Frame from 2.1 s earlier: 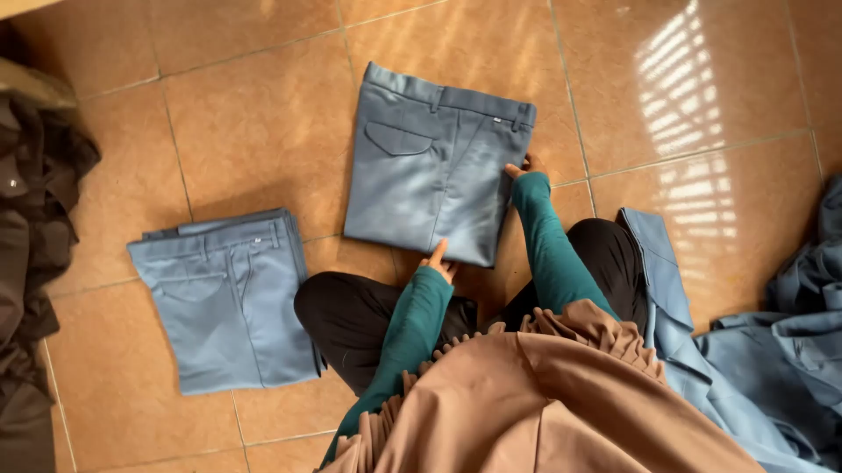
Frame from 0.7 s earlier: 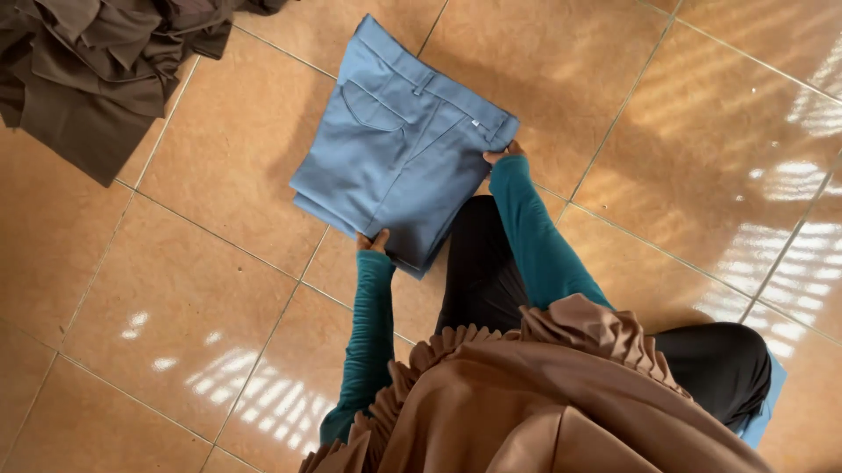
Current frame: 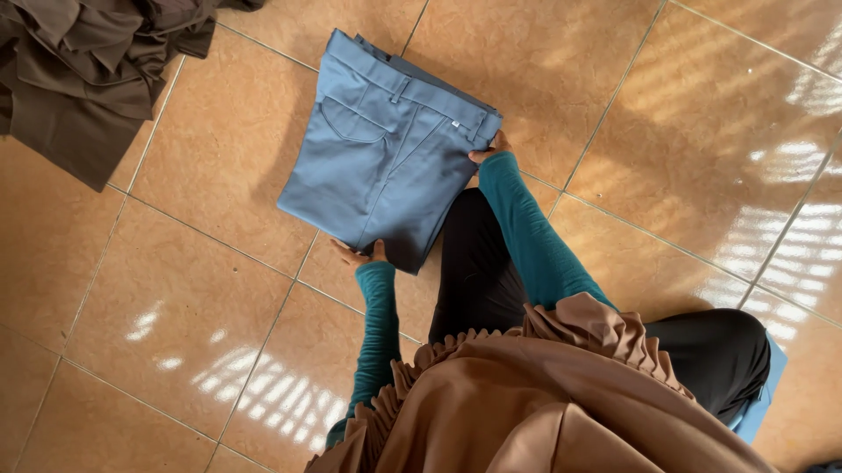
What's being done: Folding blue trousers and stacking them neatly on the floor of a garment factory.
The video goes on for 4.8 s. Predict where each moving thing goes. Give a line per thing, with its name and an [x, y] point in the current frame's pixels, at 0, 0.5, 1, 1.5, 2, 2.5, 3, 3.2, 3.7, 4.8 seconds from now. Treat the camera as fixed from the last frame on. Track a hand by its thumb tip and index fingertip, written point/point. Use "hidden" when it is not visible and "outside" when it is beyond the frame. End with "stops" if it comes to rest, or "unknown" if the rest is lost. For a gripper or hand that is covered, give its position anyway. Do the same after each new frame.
blue trousers: [388, 158] [725, 244] stops
left hand: [383, 240]/[331, 240] [459, 172]/[440, 141] [472, 160]/[452, 129] [556, 167]/[552, 132] [683, 221]/[702, 185] [753, 334]/[802, 316] [749, 429]/[772, 412] [748, 407]/[760, 392] [725, 295]/[743, 285] outside
right hand: [466, 151]/[494, 130] [474, 153]/[501, 119] [480, 156]/[508, 124] [573, 174]/[609, 151] [695, 228]/[745, 224] [766, 355]/[805, 374] outside outside [801, 384]/[811, 376] outside

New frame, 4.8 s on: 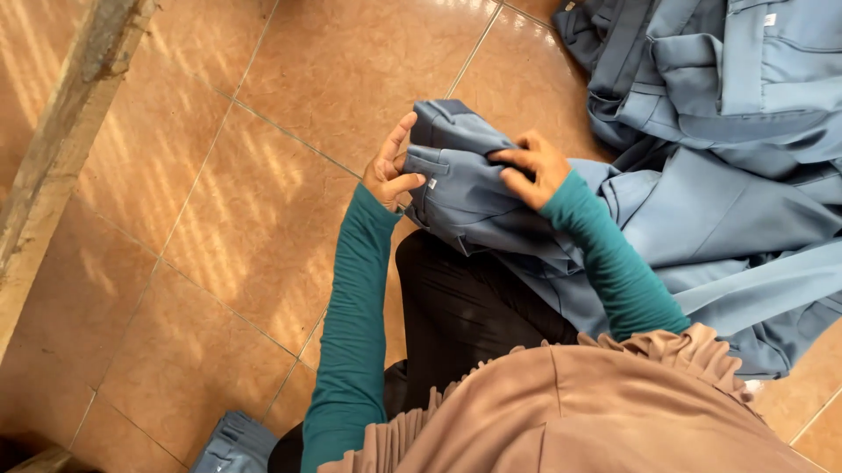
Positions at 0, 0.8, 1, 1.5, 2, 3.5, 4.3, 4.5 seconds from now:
blue trousers: [579, 204] [587, 198] [590, 189] [541, 190] [416, 106] [271, 306] [126, 396] [170, 377]
left hand: [422, 180]/[406, 124] [423, 125]/[427, 107] [416, 120]/[424, 99] [351, 117]/[355, 108] [243, 127]/[263, 139] [291, 342]/[294, 324] outside/[80, 446] outside/[134, 453]
right hand: [508, 174]/[493, 159] [601, 201]/[586, 182] [660, 182]/[656, 174] [527, 216]/[538, 217] [595, 127]/[576, 118] [317, 334]/[302, 320] [280, 210]/[252, 200] [352, 284]/[346, 288]

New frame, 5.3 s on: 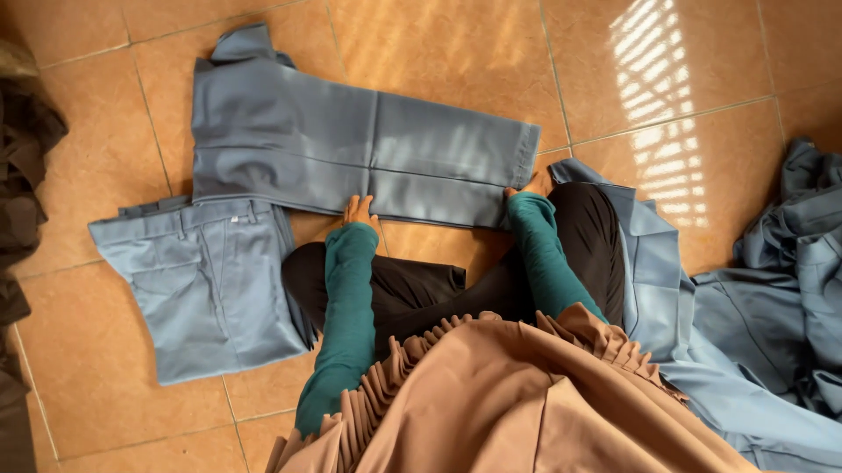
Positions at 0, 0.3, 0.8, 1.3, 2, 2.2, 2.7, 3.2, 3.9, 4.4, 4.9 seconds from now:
blue trousers: [355, 147] [358, 148] [388, 163] [472, 180] [416, 160] [419, 160] [427, 166] [470, 170] [349, 129] [395, 151] [427, 147]
left hand: [375, 216]/[371, 198] [371, 212]/[371, 194] [396, 238]/[385, 192] [470, 249]/[468, 217] [449, 228]/[439, 231] [396, 208]/[362, 221] [386, 198]/[377, 220] [395, 151]/[383, 171] [346, 188]/[332, 197] [408, 231]/[407, 188] [476, 243]/[460, 236]
right hand: [505, 189]/[539, 171] [494, 192]/[517, 182] [552, 185]/[543, 178] [625, 188]/[632, 159] [490, 196]/[500, 177] [504, 208]/[527, 187] [514, 206]/[536, 196] [586, 193]/[595, 185] [500, 170]/[503, 166] [547, 203]/[553, 179] [454, 165]/[460, 112]

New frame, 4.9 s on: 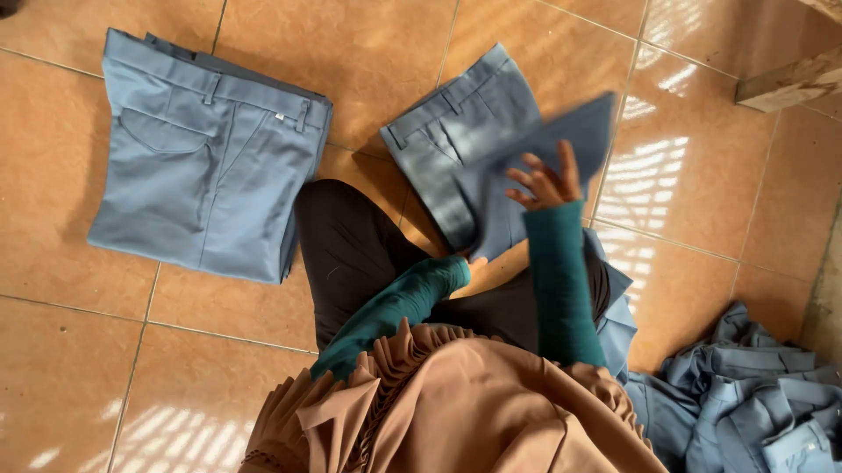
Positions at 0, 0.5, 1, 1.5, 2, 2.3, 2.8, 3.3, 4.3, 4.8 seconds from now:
blue trousers: [497, 158] [474, 159] [469, 157] [469, 163] [468, 107] [474, 164] [475, 169] [478, 169] [484, 157] [224, 122]
left hand: [480, 262]/[465, 250] [435, 170]/[410, 168] [413, 168]/[378, 165] [423, 185]/[404, 183] [566, 147]/[559, 84] [476, 224]/[467, 261] [449, 224]/[432, 242] [452, 223]/[428, 236] [501, 163]/[473, 165] [209, 223]/[179, 193]
right hand: [533, 186]/[566, 145] [454, 245]/[463, 218] [450, 249]/[465, 222] [448, 266]/[471, 214] [466, 241]/[469, 232] [468, 252]/[464, 253] [526, 207]/[541, 204] [554, 166]/[565, 187] [530, 141]/[548, 144] [351, 62]/[364, 32]

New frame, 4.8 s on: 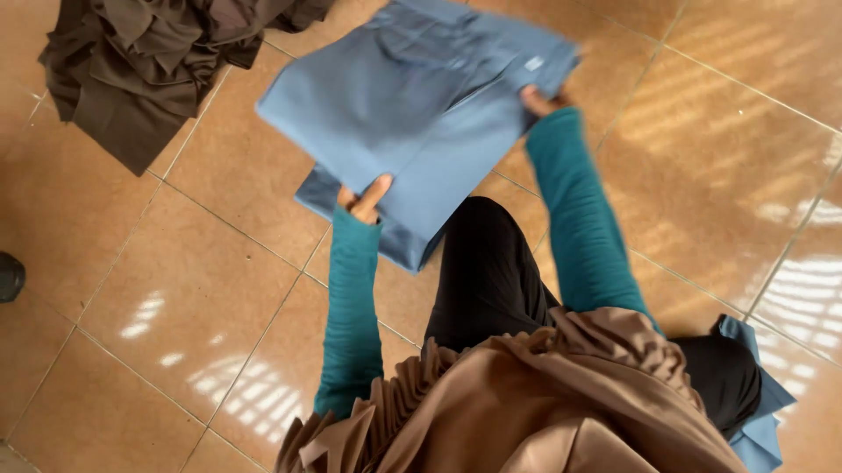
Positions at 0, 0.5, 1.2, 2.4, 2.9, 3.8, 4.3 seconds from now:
blue trousers: [414, 112] [405, 168] [411, 149] stops
left hand: [389, 179]/[373, 153] [389, 218]/[367, 225] [452, 188]/[439, 161] [543, 176]/[540, 150] [668, 226]/[688, 196] [754, 451]/[774, 444] [736, 405]/[748, 400]
right hand: [525, 87]/[541, 66] [474, 156]/[512, 152] [451, 178]/[456, 143] [562, 187]/[588, 161] [688, 244]/[730, 232] outside [800, 457]/[787, 446]

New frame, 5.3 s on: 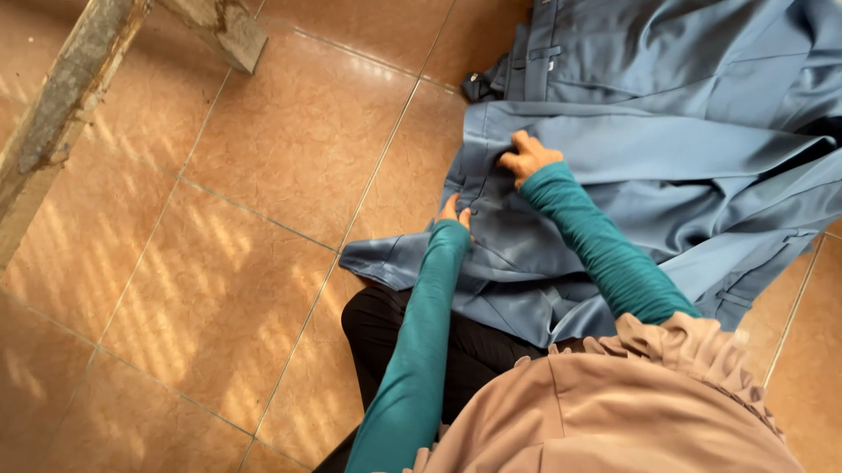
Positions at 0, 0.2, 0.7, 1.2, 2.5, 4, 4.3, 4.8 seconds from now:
blue trousers: [631, 177] [636, 174] [632, 186] [618, 246] [382, 261] [195, 441] [171, 464] outside
left hand: [472, 212]/[461, 195] [469, 208]/[450, 209] [435, 187]/[432, 184] [414, 227]/[420, 206] [178, 332]/[175, 325] [244, 468]/[280, 448] [229, 425]/[254, 417] outside
right hand: [514, 163]/[507, 164] [507, 168]/[510, 173] [472, 199]/[488, 178] [440, 229]/[456, 225] [370, 252]/[369, 250] [321, 361]/[322, 358] [336, 368]/[290, 365] [267, 239]/[271, 239]

